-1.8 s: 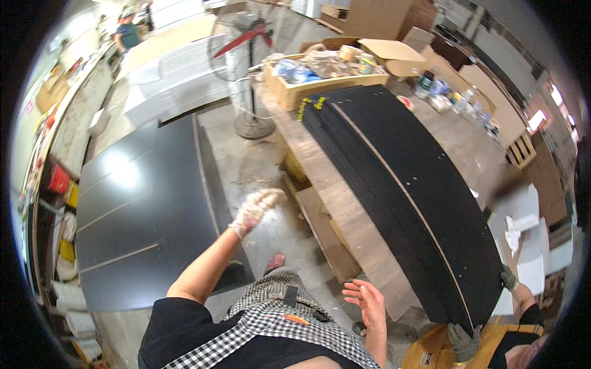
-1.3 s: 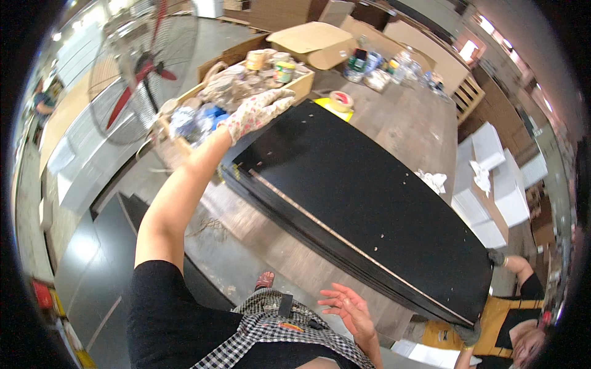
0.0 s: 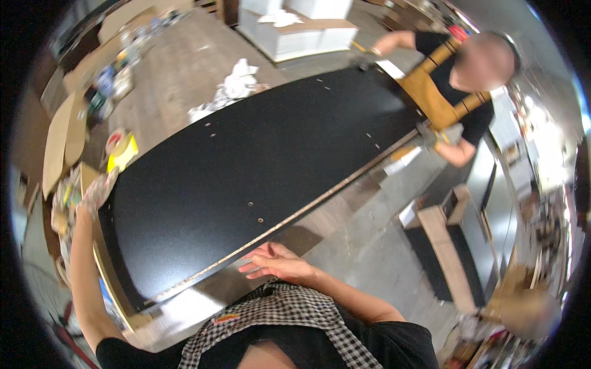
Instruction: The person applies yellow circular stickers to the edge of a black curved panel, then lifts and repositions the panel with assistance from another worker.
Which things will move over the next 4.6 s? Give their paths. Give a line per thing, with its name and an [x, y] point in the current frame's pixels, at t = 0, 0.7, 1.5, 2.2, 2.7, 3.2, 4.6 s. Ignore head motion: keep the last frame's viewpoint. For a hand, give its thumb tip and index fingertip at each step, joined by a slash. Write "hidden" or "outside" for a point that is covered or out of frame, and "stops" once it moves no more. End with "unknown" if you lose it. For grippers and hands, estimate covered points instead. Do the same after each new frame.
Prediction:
stack of long black panels: [272, 157] [274, 179] [266, 204] [302, 212] [322, 218] [353, 239] [431, 296]
left hand: [106, 183]/[114, 166] [126, 182]/[132, 173] [145, 203]/[154, 194] [153, 189]/[161, 182] [166, 189]/[171, 193] [193, 197]/[196, 195] [429, 233]/[411, 228]
right hand: [254, 257]/[244, 252] [253, 282]/[249, 253] [275, 290]/[259, 265] [281, 301]/[277, 280] [283, 304]/[287, 281] [298, 325]/[311, 303] [419, 333]/[409, 330]

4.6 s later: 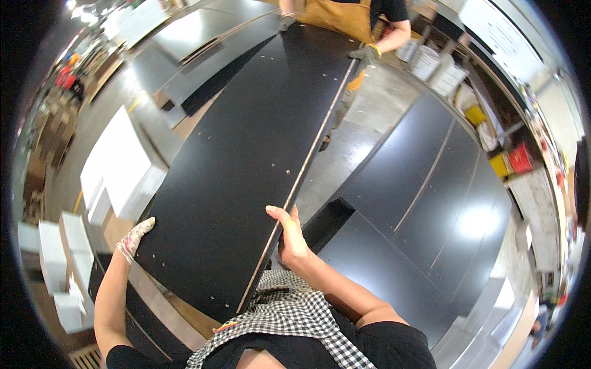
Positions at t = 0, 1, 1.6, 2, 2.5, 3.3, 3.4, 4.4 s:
stack of long black panels: [254, 143] [331, 70] [357, 77] [380, 89] [406, 127] [437, 181] [437, 184] [428, 180]
left hand: [151, 217]/[161, 225] [233, 92]/[239, 104] [264, 91]/[267, 104] [296, 90]/[299, 103] [342, 102]/[344, 115] [385, 179]/[386, 190] [385, 180]/[386, 191] [371, 199]/[372, 205]
right hand: [269, 208]/[281, 199] [330, 107]/[331, 121] [325, 155]/[310, 150] [343, 160]/[333, 157] [377, 178]/[381, 181] [431, 238]/[427, 232] [432, 241]/[427, 234] [414, 249]/[412, 242]

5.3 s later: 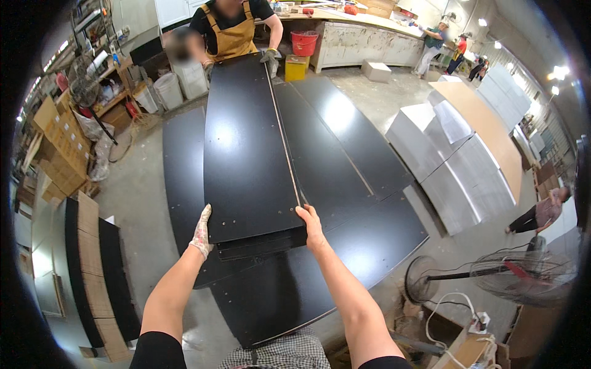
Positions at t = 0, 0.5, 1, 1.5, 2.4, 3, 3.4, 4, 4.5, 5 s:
stack of long black panels: [245, 143] [299, 129] [345, 145] [370, 159] [368, 155] [366, 168] [378, 178] [396, 182] [388, 194] [378, 188]
left hand: [209, 205]/[221, 209] [261, 186]/[264, 193] [303, 182]/[303, 190] [337, 188]/[338, 198] [333, 195]/[326, 202] [350, 201]/[344, 212] [372, 206]/[362, 217] [395, 221]/[391, 232] [404, 222]/[399, 224] [385, 177]/[379, 168]
right hand: [299, 208]/[300, 205] [337, 199]/[336, 199] [377, 198]/[373, 199] [400, 206]/[395, 207] [398, 212]/[398, 215] [428, 223]/[425, 225] [433, 237]/[419, 235] [441, 242]/[430, 242] [444, 256]/[430, 259] [445, 256]/[431, 258]

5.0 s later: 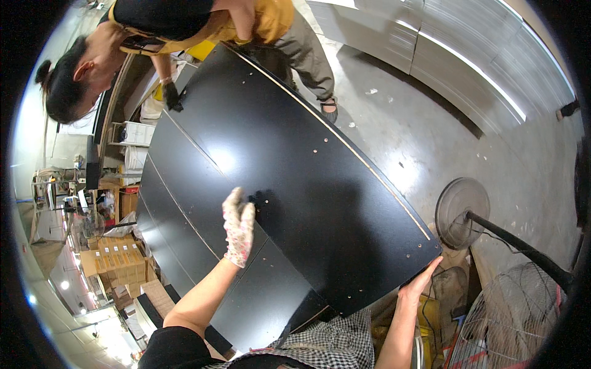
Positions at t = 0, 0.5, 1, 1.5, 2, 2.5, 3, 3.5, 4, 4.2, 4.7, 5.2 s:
stack of long black panels: [291, 180] [290, 187] [298, 191] [305, 199] [313, 192] [322, 195] [319, 193] [328, 197] [296, 178] [291, 178] [297, 181] [307, 182]
left hand: [248, 207]/[237, 193] [269, 230]/[272, 230] [267, 235]/[275, 236] [270, 234]/[278, 234] [269, 228]/[278, 228] [273, 224]/[282, 226] [263, 226]/[267, 223] [215, 213]/[213, 206] [236, 226]/[227, 214] [249, 227]/[238, 213] [266, 217]/[266, 212] [291, 228]/[290, 226]
right hand: [444, 259]/[430, 249] [430, 250]/[418, 240] [427, 242]/[422, 233] [430, 237]/[426, 230] [426, 240]/[426, 231] [435, 243]/[424, 229] [442, 236]/[425, 223] [441, 234]/[426, 222] [439, 232]/[427, 223] [440, 233]/[428, 224] [437, 232]/[422, 226] [441, 232]/[420, 218]

